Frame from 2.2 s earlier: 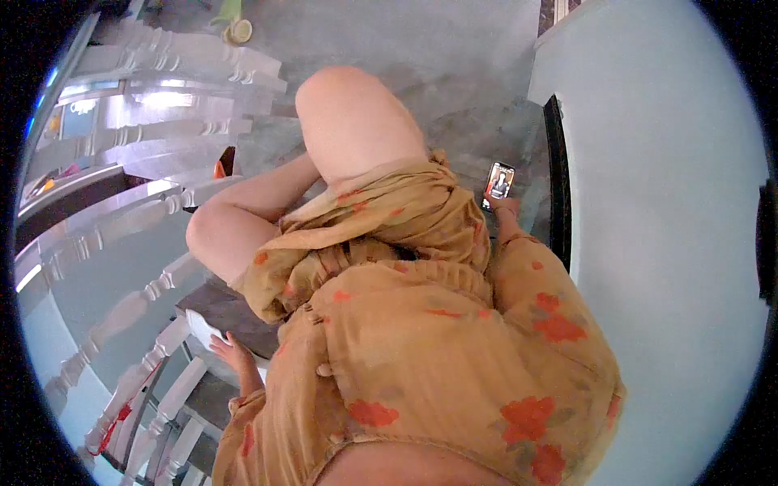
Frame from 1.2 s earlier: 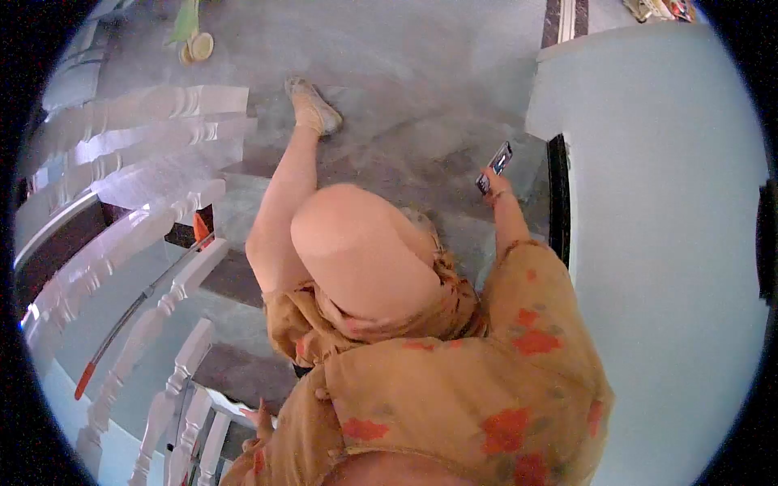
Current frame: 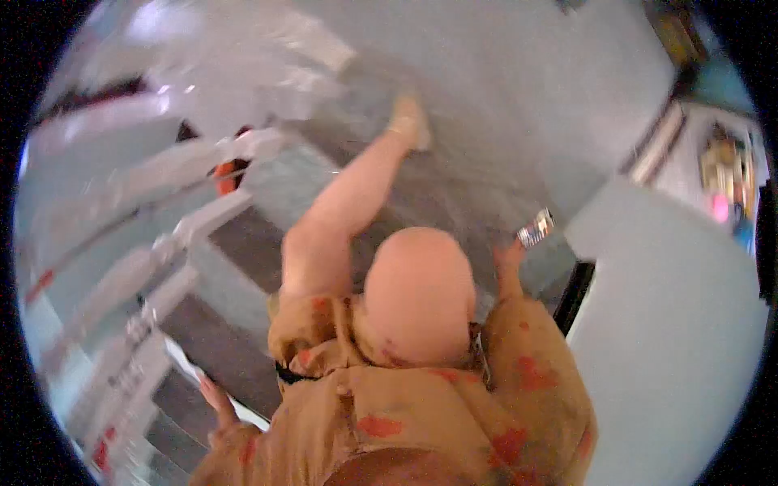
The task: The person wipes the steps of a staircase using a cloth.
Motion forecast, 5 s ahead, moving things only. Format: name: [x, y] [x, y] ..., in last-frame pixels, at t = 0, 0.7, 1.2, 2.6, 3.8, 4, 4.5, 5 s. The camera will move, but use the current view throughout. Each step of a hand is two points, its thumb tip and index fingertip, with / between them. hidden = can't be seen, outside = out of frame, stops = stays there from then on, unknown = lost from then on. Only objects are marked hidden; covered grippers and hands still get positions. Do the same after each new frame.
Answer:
white rectangular cloth: [207, 384] [224, 366] [249, 314] [257, 296] [235, 271] [231, 268] [230, 263] [252, 282]
left hand: [237, 337]/[227, 322] [227, 350]/[202, 340] [237, 292]/[220, 283] [256, 283]/[234, 270] [259, 296]/[243, 277] [247, 281]/[230, 265] [238, 264]/[219, 252] [280, 307]/[266, 285]
right hand: [493, 237]/[517, 229] [516, 163]/[538, 140] [331, 253]/[316, 207] [258, 319]/[242, 305] [217, 247]/[209, 240] [206, 235]/[201, 226] [185, 246]/[197, 236] [235, 284]/[225, 251]

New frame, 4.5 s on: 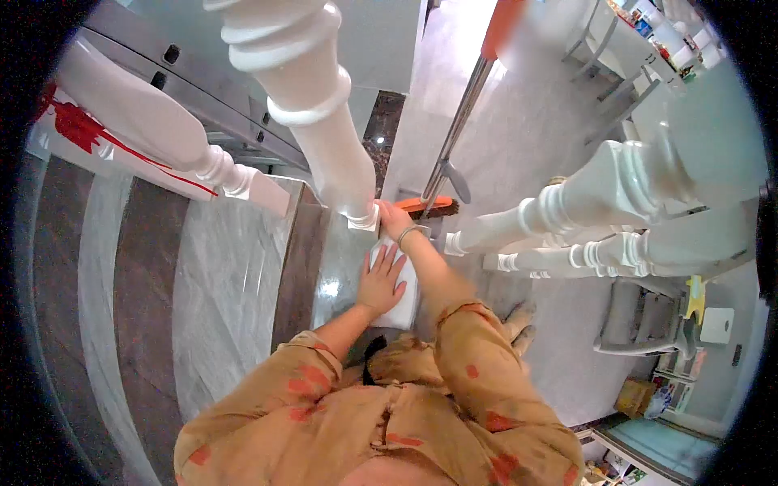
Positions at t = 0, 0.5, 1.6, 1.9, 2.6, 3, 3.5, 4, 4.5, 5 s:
white rectangular cloth: [394, 270] [387, 300] [371, 298] [363, 293] [358, 295] [359, 303] [374, 391] [327, 349] [326, 283] [325, 275]
left hand: [402, 281]/[401, 255] [377, 336]/[384, 311] [357, 307]/[356, 286] [346, 306]/[343, 284] [341, 298]/[339, 278] [344, 308]/[338, 289] [374, 413]/[367, 398] [338, 375]/[327, 359] [339, 309]/[327, 290] [347, 298]/[334, 278]
right hand: [375, 202]/[377, 206] [378, 286]/[405, 261] [532, 346]/[537, 333] [534, 323]/[538, 313] [503, 290]/[503, 280] [423, 305]/[421, 285] [368, 383]/[357, 356] [323, 336]/[317, 301] [314, 252]/[317, 218] [318, 251]/[319, 219]

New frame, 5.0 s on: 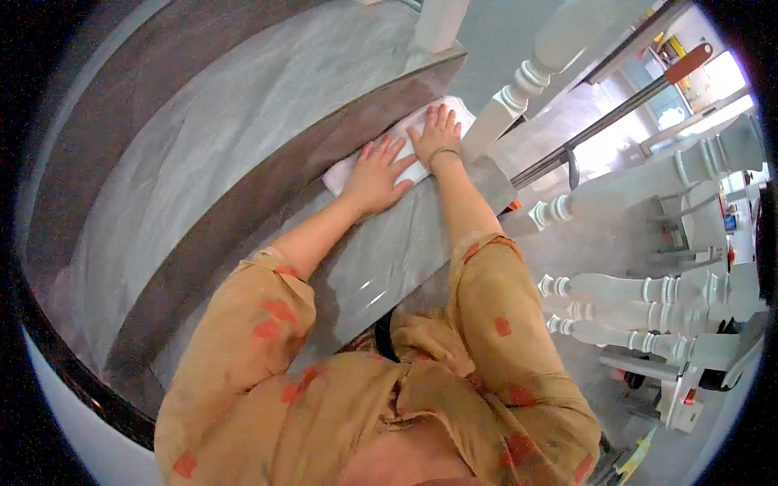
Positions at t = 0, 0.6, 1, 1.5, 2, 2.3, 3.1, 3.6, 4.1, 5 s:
white rectangular cloth: [401, 148] [392, 272] [286, 348] [241, 294] [367, 201] [392, 238] [253, 377] [244, 285] [282, 256] [191, 334]
left hand: [408, 182]/[415, 152] [388, 319]/[397, 288] [277, 389]/[277, 365] [225, 330]/[225, 304] [342, 228]/[354, 200] [371, 273]/[388, 246] [239, 397]/[224, 378] [235, 310]/[219, 287] [262, 280]/[251, 256] [165, 338]/[147, 346]
right hand: [411, 127]/[436, 104] [392, 251]/[416, 217] [295, 360]/[283, 328] [262, 294]/[245, 268] [402, 199]/[395, 175] [426, 237]/[417, 212] [286, 383]/[264, 369] [289, 273]/[271, 259] [335, 260]/[320, 237] [233, 350]/[221, 321]

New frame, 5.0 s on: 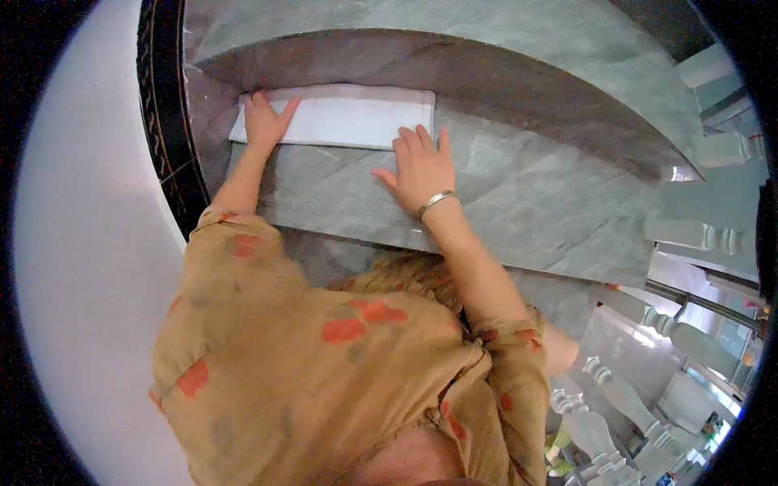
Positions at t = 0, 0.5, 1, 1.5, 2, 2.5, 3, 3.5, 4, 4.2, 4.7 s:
white rectangular cloth: [337, 117] [335, 118] [353, 180] [313, 210] [326, 160] [380, 222] [538, 253] [605, 254] [600, 273] [601, 283] [598, 286]
left hand: [293, 98]/[263, 90] [290, 99]/[256, 93] [308, 161]/[279, 131] [265, 192]/[246, 166] [283, 135]/[267, 107] [321, 206]/[321, 168] [501, 241]/[524, 213] [581, 249]/[605, 234] [582, 280]/[604, 286] stops
right hand: [380, 168]/[395, 135] [373, 170]/[379, 127] [405, 240]/[408, 197] [361, 269]/[358, 228] [370, 224]/[369, 184] [430, 278]/[434, 250] [562, 280]/[572, 276] [605, 268]/[625, 269] [468, 459]/[475, 468] [357, 447]/[351, 451] [331, 340]/[316, 336]

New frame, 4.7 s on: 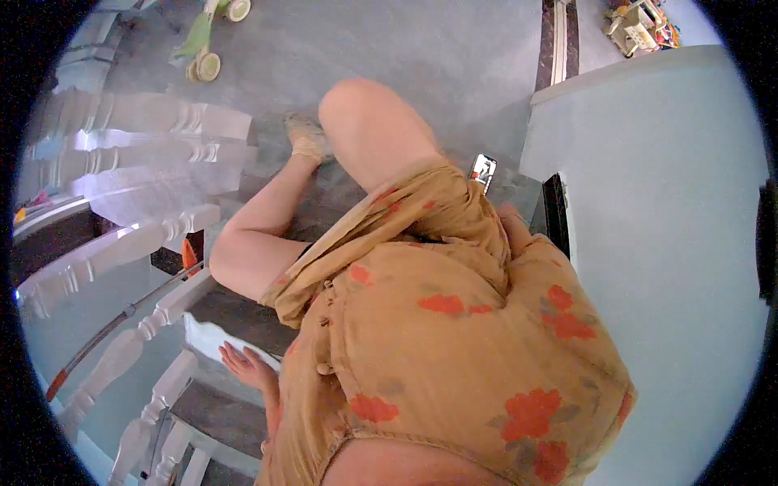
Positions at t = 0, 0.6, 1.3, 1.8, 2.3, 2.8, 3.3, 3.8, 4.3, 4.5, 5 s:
white rectangular cloth: [229, 345] [234, 353] [236, 355] [237, 357] [232, 345] [254, 258] [251, 250] [255, 252] [258, 254] [264, 262] [261, 263]
left hand: [244, 345]/[225, 339] [242, 344]/[224, 339] [243, 348]/[225, 343] [247, 344]/[232, 337] [243, 339]/[230, 330] [271, 253]/[249, 255] [266, 241]/[248, 240] unknown
right hand: [485, 206]/[501, 204] [490, 203]/[496, 203] [508, 167]/[517, 159] [459, 69]/[467, 57] [217, 316]/[222, 302] [240, 246]/[222, 233] [264, 135]/[247, 127] [322, 47]/[316, 43] [298, 33]/[290, 31] [288, 47]/[279, 46] [248, 259]/[230, 265]

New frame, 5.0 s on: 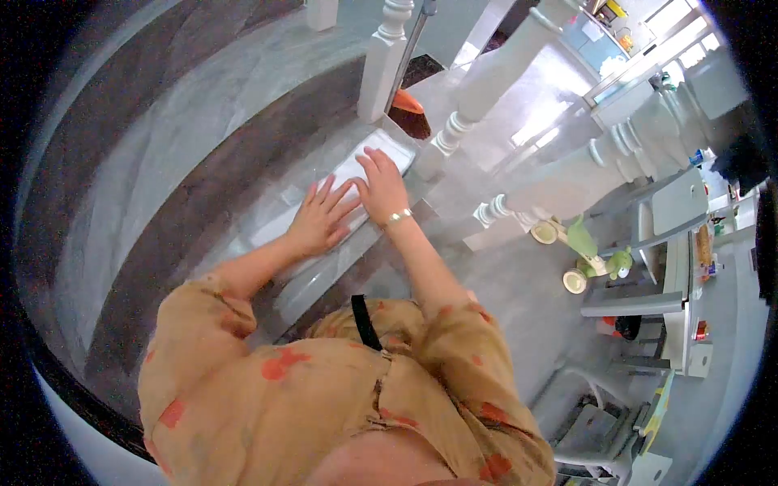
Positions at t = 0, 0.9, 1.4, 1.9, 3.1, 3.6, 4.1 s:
white rectangular cloth: [338, 192] [353, 174] [345, 231] [398, 198] [406, 191] [378, 216] [301, 163]
left hand: [342, 224]/[358, 197] [355, 208]/[368, 181] [340, 279]/[358, 251] [403, 232]/[427, 209] [393, 229]/[410, 203] [370, 259]/[385, 227] [322, 201]/[309, 173]
right hand: [352, 179]/[364, 153] [365, 145]/[396, 123] [365, 216]/[371, 201] [440, 175]/[453, 167] [461, 130]/[438, 141] [406, 199]/[417, 185] [351, 126]/[358, 120]

